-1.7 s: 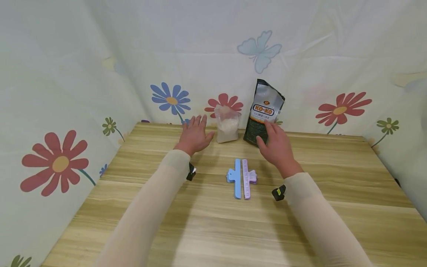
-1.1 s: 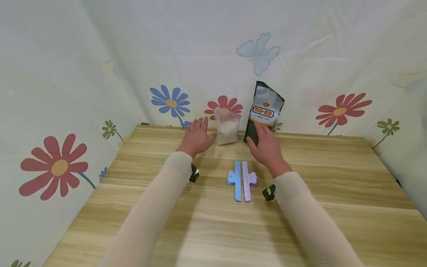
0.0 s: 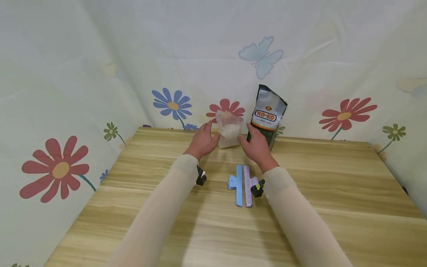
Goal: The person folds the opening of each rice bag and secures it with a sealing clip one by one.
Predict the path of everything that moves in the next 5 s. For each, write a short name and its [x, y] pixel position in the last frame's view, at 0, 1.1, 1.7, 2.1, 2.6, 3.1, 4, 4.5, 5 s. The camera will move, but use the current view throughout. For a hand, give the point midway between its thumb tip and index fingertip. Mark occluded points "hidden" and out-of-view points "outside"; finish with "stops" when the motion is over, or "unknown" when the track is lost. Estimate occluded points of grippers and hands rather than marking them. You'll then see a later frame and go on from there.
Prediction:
small clear bag of white rice: [229, 131] [229, 132] [229, 134] [229, 136] [224, 142] [219, 147] [211, 157] stops
left hand: [211, 127] [216, 122] [217, 121] [214, 122] [208, 121] [203, 125] [194, 134] [198, 138] [199, 137]
right hand: [239, 129] [235, 124] [236, 128] [235, 130] [231, 132] [226, 137] [217, 147] stops

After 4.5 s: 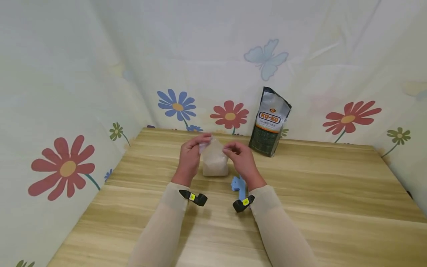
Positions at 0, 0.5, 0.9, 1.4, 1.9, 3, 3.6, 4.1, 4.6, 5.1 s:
left hand: [203, 138] [203, 138] [205, 142] [202, 146] [200, 147] [204, 148] [205, 147] [205, 148] [202, 146] [202, 145]
right hand: [219, 148] [220, 147] [220, 148] [221, 149] [221, 150] [221, 150] [222, 150] [222, 150] [221, 149] [233, 151]

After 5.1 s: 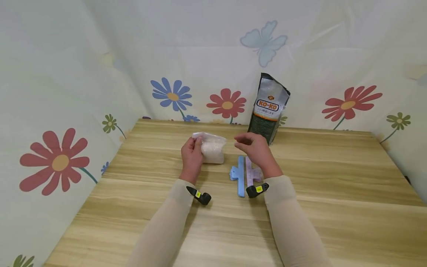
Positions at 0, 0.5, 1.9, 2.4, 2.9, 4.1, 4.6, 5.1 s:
purple sealing clip: [251, 174] [251, 174] [251, 174] [252, 176] [258, 174] [259, 158] [257, 149] [254, 146]
right hand: [230, 142] [238, 144] [251, 168] [252, 170] [254, 167] [253, 151] [252, 144] [250, 142]

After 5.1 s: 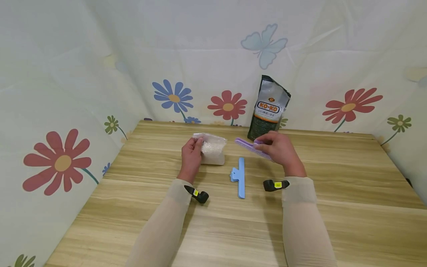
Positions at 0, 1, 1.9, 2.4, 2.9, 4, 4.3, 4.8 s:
purple sealing clip: [254, 148] [248, 147] [240, 146] [237, 145] [235, 145] [231, 143] [229, 143] [226, 142]
right hand: [250, 144] [245, 142] [237, 140] [235, 140] [233, 139] [229, 139] [228, 139] [225, 139]

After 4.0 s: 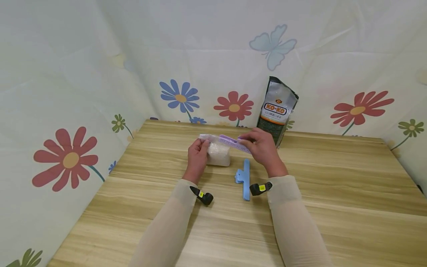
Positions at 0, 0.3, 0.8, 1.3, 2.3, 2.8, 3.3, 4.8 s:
purple sealing clip: [237, 144] [235, 143] [232, 143] [229, 143] [225, 141] [223, 142] [222, 142] [219, 141]
right hand: [235, 140] [234, 140] [231, 140] [228, 140] [224, 140] [222, 140] [219, 140] [215, 138]

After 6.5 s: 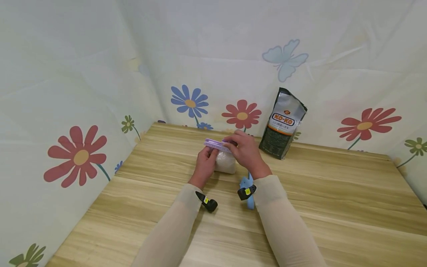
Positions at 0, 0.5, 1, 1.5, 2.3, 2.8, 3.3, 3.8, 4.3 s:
right hand: [219, 142] [218, 142] [218, 142] [215, 142] [216, 143] [224, 136] [240, 135] [233, 146] [227, 156]

